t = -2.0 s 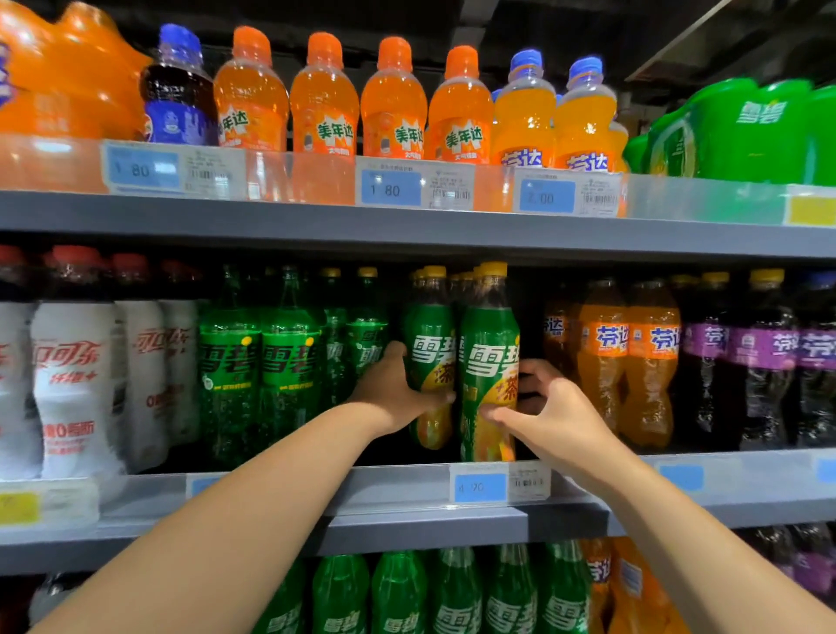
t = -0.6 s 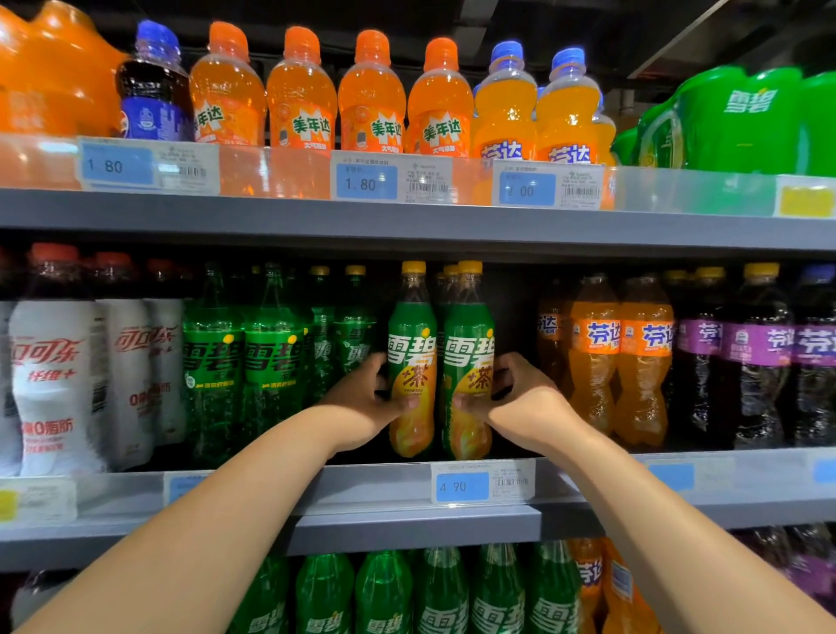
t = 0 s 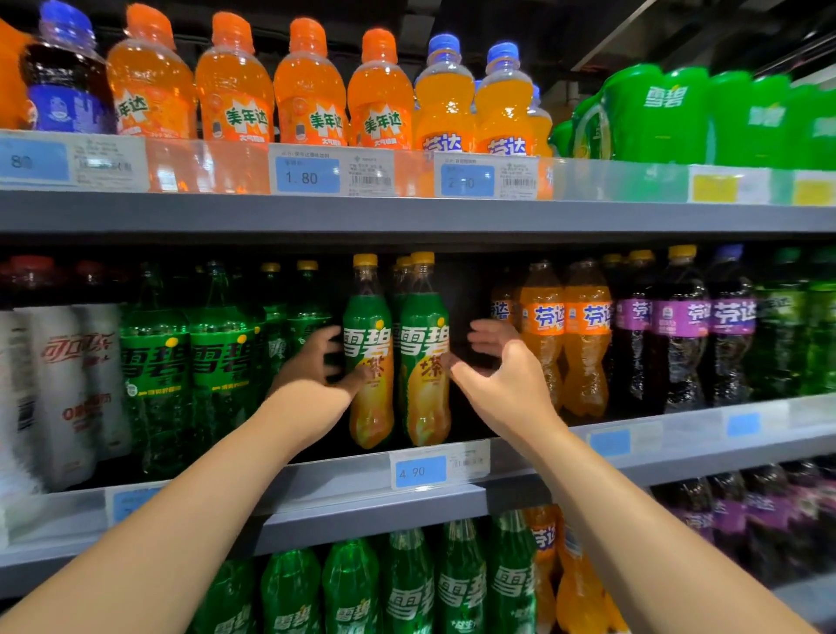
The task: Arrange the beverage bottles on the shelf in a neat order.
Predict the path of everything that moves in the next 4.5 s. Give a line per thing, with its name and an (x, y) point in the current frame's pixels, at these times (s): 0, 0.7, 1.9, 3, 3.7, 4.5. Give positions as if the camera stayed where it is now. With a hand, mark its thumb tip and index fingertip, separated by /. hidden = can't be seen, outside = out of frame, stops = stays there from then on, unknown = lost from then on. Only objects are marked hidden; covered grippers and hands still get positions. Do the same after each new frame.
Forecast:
orange Fanta bottle: (588, 337) (588, 337) (589, 339) (601, 342) (605, 340) (630, 337)
left hand: (367, 370)/(338, 325) (553, 361)/(522, 311) (556, 362)/(526, 340) (557, 379)/(528, 346) (561, 377)/(516, 336) (738, 358)/(671, 281)
right hand: (441, 358)/(469, 327) (591, 360)/(616, 340) (589, 374)/(595, 369) (593, 387)/(598, 369) (609, 372)/(614, 349) (729, 359)/(733, 327)

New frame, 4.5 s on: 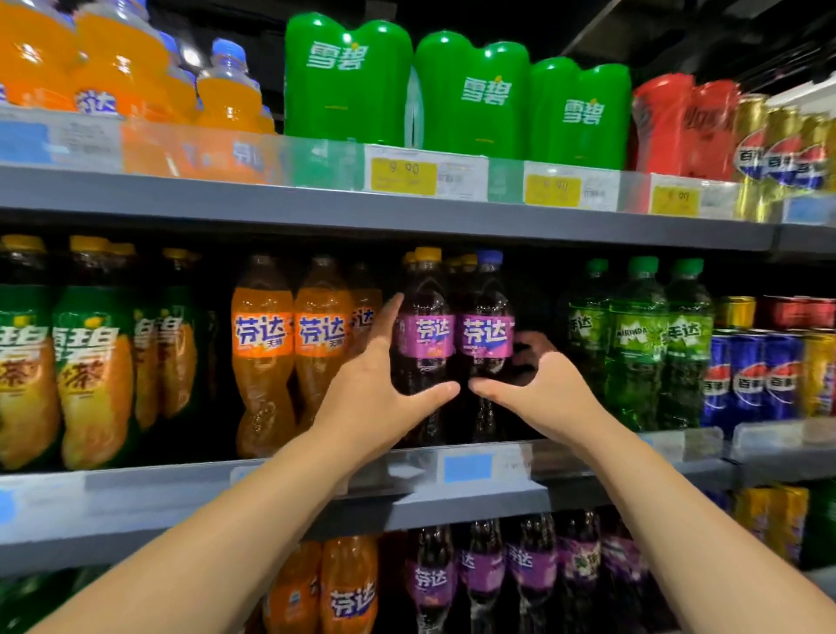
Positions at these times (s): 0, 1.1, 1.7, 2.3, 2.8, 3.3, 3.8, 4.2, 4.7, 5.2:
left hand: (459, 386)/(397, 289) (434, 393)/(392, 302) (431, 384)/(388, 343) (285, 439)/(270, 365) outside outside outside outside outside outside
right hand: (470, 387)/(503, 347) (479, 387)/(482, 341) (487, 387)/(511, 326) (393, 430)/(395, 362) outside outside outside outside outside outside

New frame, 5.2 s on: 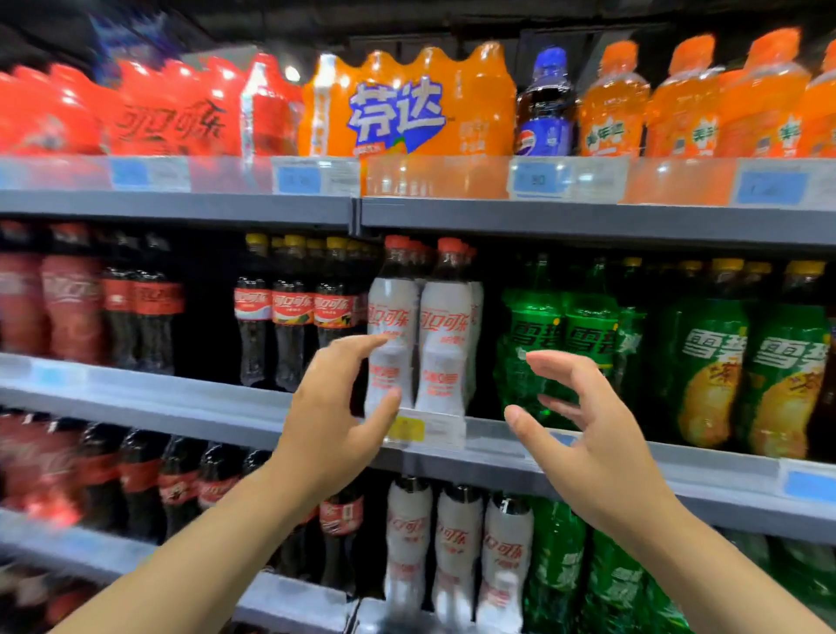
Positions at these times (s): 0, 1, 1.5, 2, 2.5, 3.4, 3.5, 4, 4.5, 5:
pink strawberry Coca-Cola bottle: hidden outside outside outside (7, 289) (21, 289) (20, 289) (28, 290) (18, 288) (18, 288)
left hand: (387, 388)/(378, 339) outside (41, 385)/(48, 342) (3, 320)/outside (17, 317)/outside (25, 324)/outside (24, 324)/outside (20, 324)/(4, 297) outside outside
right hand: (505, 408)/(515, 357) (111, 396)/(135, 349) (60, 386)/(76, 349) (31, 355)/(56, 316) (49, 333)/(103, 324) (53, 340)/(77, 333) (56, 338)/(79, 332) (56, 337)/(83, 335) (52, 327)/(86, 322) (28, 343)/(58, 320)

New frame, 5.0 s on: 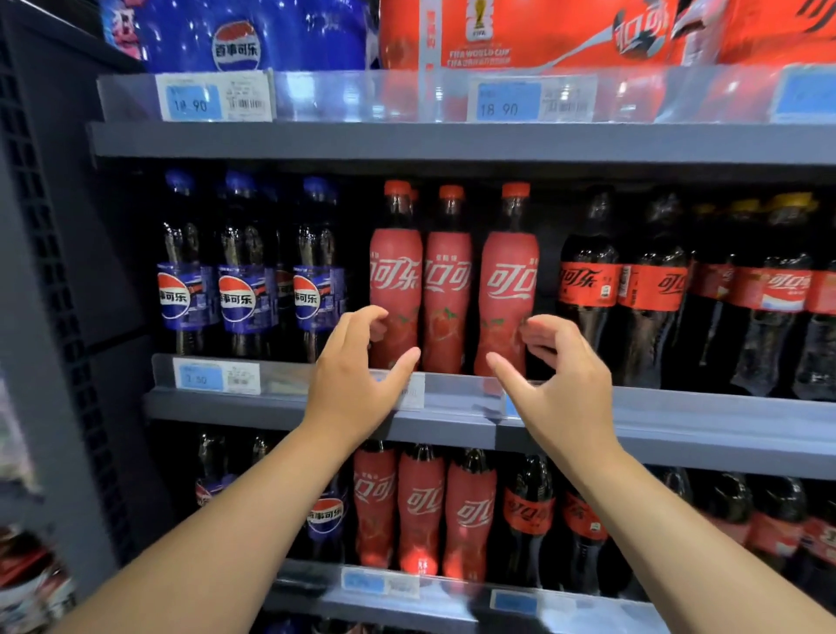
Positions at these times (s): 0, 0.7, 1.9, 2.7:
left hand: (411, 351)/(385, 314) (273, 338)/(249, 309) (253, 349)/(226, 319) (250, 345)/(236, 316)
right hand: (492, 359)/(525, 325) (353, 346)/(369, 301) (297, 342)/(311, 328) (295, 335)/(337, 307)

